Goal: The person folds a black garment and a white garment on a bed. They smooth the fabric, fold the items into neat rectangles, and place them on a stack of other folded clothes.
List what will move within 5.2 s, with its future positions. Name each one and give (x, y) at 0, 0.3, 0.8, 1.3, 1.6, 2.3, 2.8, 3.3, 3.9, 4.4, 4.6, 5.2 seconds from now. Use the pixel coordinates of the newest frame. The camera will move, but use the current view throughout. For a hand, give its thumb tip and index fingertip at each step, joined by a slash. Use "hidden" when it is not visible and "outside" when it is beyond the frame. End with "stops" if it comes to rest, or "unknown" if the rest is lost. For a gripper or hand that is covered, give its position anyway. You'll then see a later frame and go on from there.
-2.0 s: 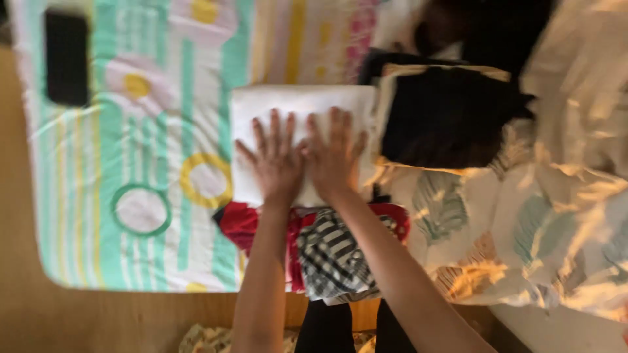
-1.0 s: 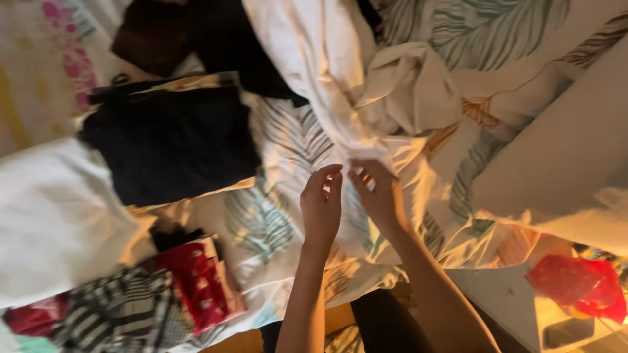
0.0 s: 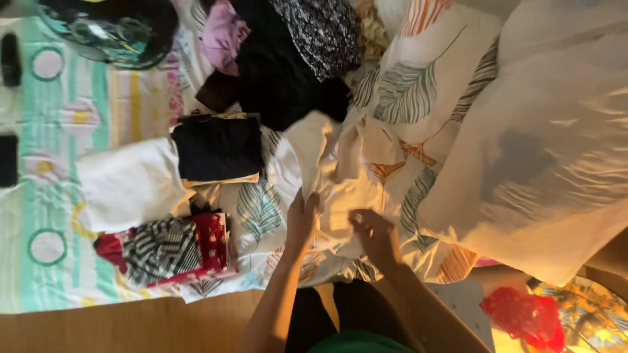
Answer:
cream-white garment: (336, 181) (328, 218) (318, 214) (317, 257) (335, 269) (308, 257) (329, 247) (339, 239) (340, 246) (354, 262) (358, 257) (370, 244)
left hand: (315, 194)/(316, 186) (361, 299)/(356, 274) (266, 247)/(272, 229) (309, 312)/(316, 302) outside outside outside outside outside/(334, 348) (333, 350)/(335, 344) outside/(328, 339) (333, 342)/(317, 323)
right hand: (347, 220)/(349, 213) (350, 221)/(349, 198) (350, 307)/(354, 269) (350, 342)/(351, 317) (368, 336)/(367, 314) outside/(395, 340) outside/(381, 352) (394, 352)/(386, 342) outside (413, 343)/(408, 341) (439, 323)/(432, 321) (469, 306)/(476, 309)

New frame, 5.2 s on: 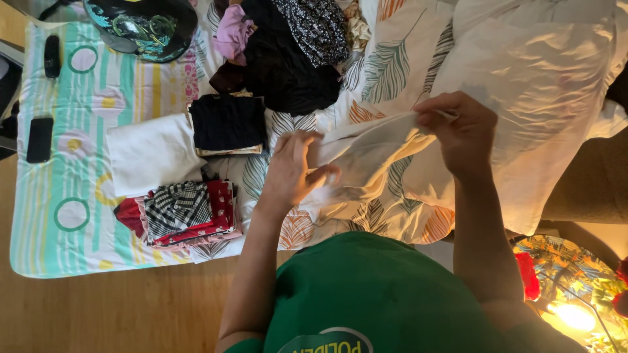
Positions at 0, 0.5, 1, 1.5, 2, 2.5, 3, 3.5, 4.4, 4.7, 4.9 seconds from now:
cream-white garment: (361, 162) (357, 150) (354, 160) (360, 165) (370, 180) (368, 168) (364, 161) (366, 154) (348, 131) (371, 109) (355, 112)
left hand: (332, 161)/(320, 138) (309, 147)/(289, 138) (273, 143)/(284, 142) (352, 171)/(349, 117) (364, 178)/(361, 150) (377, 215)/(377, 205) (337, 199)/(349, 182) (333, 195)/(336, 187) (333, 158)/(256, 86) (333, 137)/(333, 129) (322, 124)/(322, 115)
right hand: (423, 117)/(426, 108) (450, 95)/(458, 88) (462, 117)/(458, 118) (416, 129)/(412, 133) (421, 141)/(420, 143) (407, 120)/(413, 111) (408, 134)/(418, 129) (400, 124)/(416, 121) (388, 142)/(390, 121) (406, 110)/(412, 94) (378, 134)/(378, 128)

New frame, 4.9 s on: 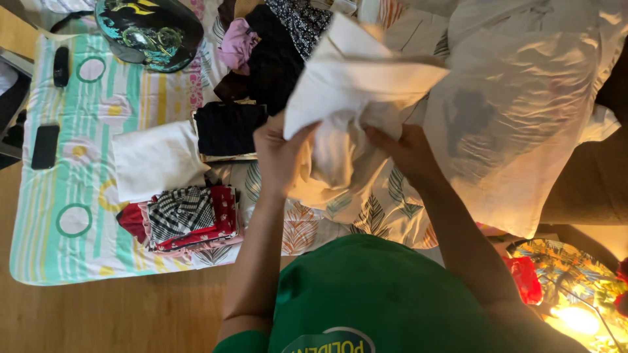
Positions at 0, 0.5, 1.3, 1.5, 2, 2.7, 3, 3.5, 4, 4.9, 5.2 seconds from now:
cream-white garment: (348, 113) (366, 115) (368, 130) (373, 140) (360, 151) (337, 135) (335, 143) (318, 154) (312, 160) (325, 132) (326, 132)
left hand: (315, 124)/(315, 116) (319, 116)/(326, 103) (284, 155)/(304, 131) (268, 151)/(292, 157) (294, 150)/(295, 155) (244, 132)/(260, 117) (275, 156)/(268, 120) (277, 145)/(273, 127) (275, 139)/(270, 126) (245, 136)/(238, 127) (241, 133)/(233, 124)
right hand: (372, 135)/(371, 129) (388, 135)/(392, 105) (413, 119)/(409, 88) (419, 114)/(418, 81) (415, 113)/(407, 105) (410, 112)/(410, 98) (416, 114)/(421, 103) (376, 124)/(378, 131) (355, 144)/(353, 150) (408, 81)/(409, 90) (413, 83)/(418, 88)

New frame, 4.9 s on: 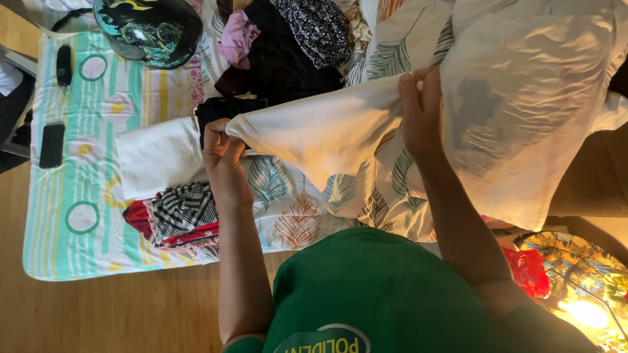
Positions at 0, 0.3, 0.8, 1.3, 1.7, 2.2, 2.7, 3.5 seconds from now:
cream-white garment: (324, 129) (325, 129) (337, 138) (323, 137) (317, 135) (330, 146) (317, 152) (353, 124)
left hand: (242, 134)/(235, 126) (238, 131)/(230, 123) (276, 144)/(281, 142) (283, 138)/(290, 139) (287, 149)/(287, 129) (290, 147)/(294, 137) (333, 149)/(334, 148) (273, 133)/(290, 134)
right hand: (407, 76)/(408, 85) (413, 78)/(417, 84) (413, 84)/(416, 79) (377, 122)/(401, 67) (363, 126)/(398, 62) (377, 121)/(378, 98) (337, 176)/(332, 120) (365, 114)/(361, 116)

